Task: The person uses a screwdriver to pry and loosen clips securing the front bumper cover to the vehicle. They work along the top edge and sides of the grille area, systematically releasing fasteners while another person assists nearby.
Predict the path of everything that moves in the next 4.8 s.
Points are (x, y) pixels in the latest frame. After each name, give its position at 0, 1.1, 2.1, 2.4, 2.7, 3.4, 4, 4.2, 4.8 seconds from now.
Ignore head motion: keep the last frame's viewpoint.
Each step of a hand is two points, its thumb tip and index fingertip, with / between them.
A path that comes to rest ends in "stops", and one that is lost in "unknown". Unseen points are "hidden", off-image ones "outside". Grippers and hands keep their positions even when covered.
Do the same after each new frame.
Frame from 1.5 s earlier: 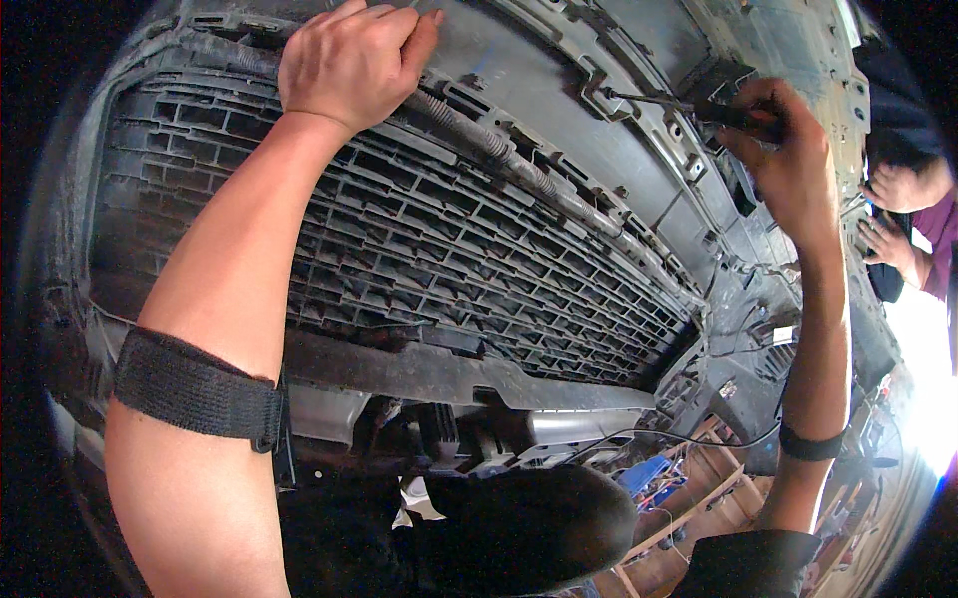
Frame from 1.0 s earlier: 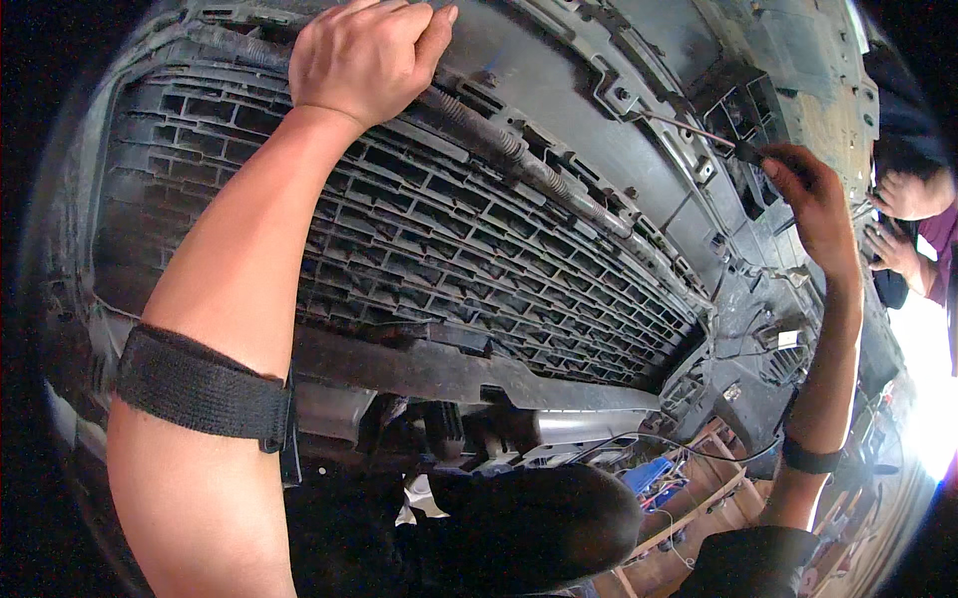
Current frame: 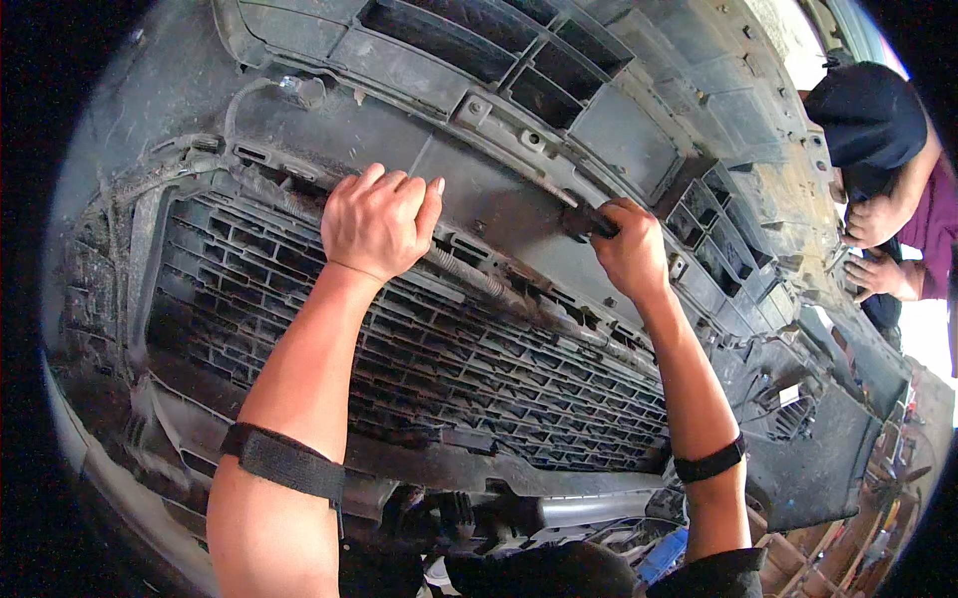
black-handled screwdriver: (585, 212) (589, 196) (611, 149) (735, 147) (721, 109) (722, 114) (725, 114) (721, 111) (720, 93)
right hand: (590, 231)/(600, 219) (590, 219)/(605, 212) (604, 176)/(599, 201) (747, 152)/(749, 148) (742, 107)/(743, 113) (748, 103)/(749, 109) (749, 104)/(749, 111) (745, 102)/(744, 104) (737, 93)/(727, 83)

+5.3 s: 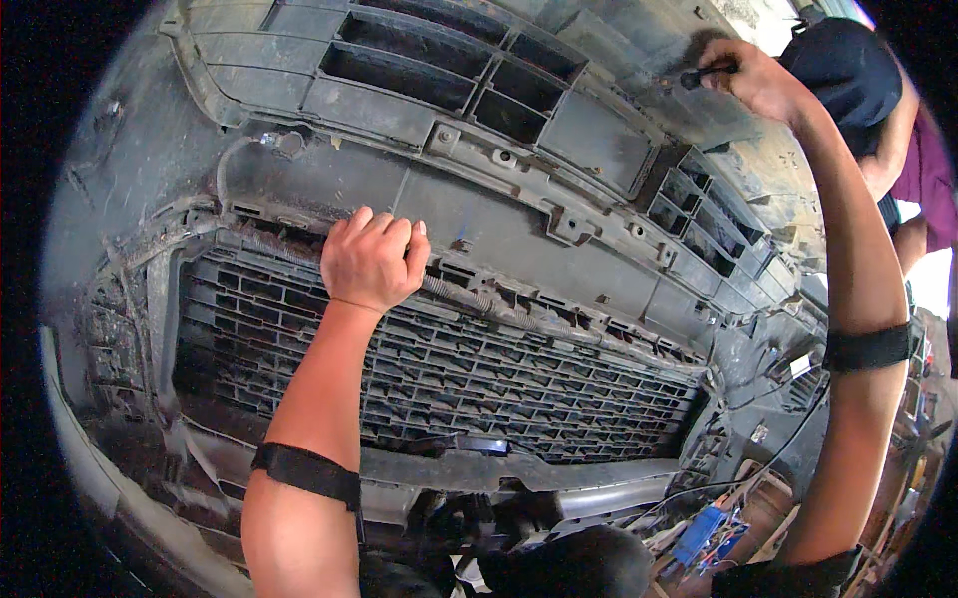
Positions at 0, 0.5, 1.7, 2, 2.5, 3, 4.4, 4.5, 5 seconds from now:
black-handled screwdriver: (689, 79) (680, 66) (682, 76) (686, 83) (686, 88) (689, 87) (671, 77) (677, 98) (648, 81)
right hand: (698, 70)/(698, 66) (683, 57)/(679, 41) (696, 73)/(705, 61) (704, 65)/(716, 63) (700, 62)/(718, 60) (694, 56)/(713, 73) (670, 98)/(687, 86) (654, 99)/(685, 123) (630, 94)/(655, 97)

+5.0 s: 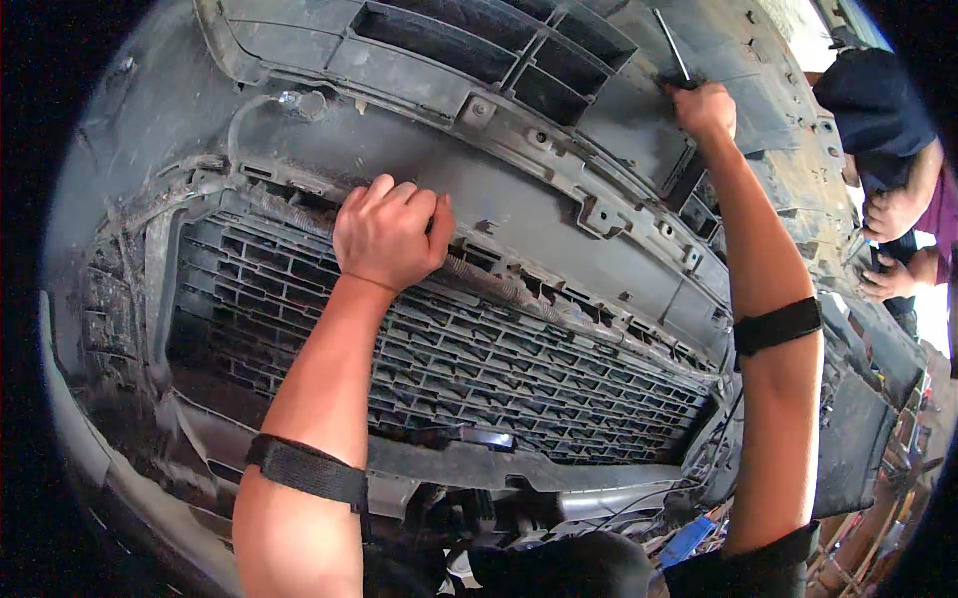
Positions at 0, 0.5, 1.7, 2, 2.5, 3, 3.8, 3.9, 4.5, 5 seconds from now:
black-handled screwdriver: (687, 79) (685, 75) (683, 70) (688, 73) (713, 80) stops

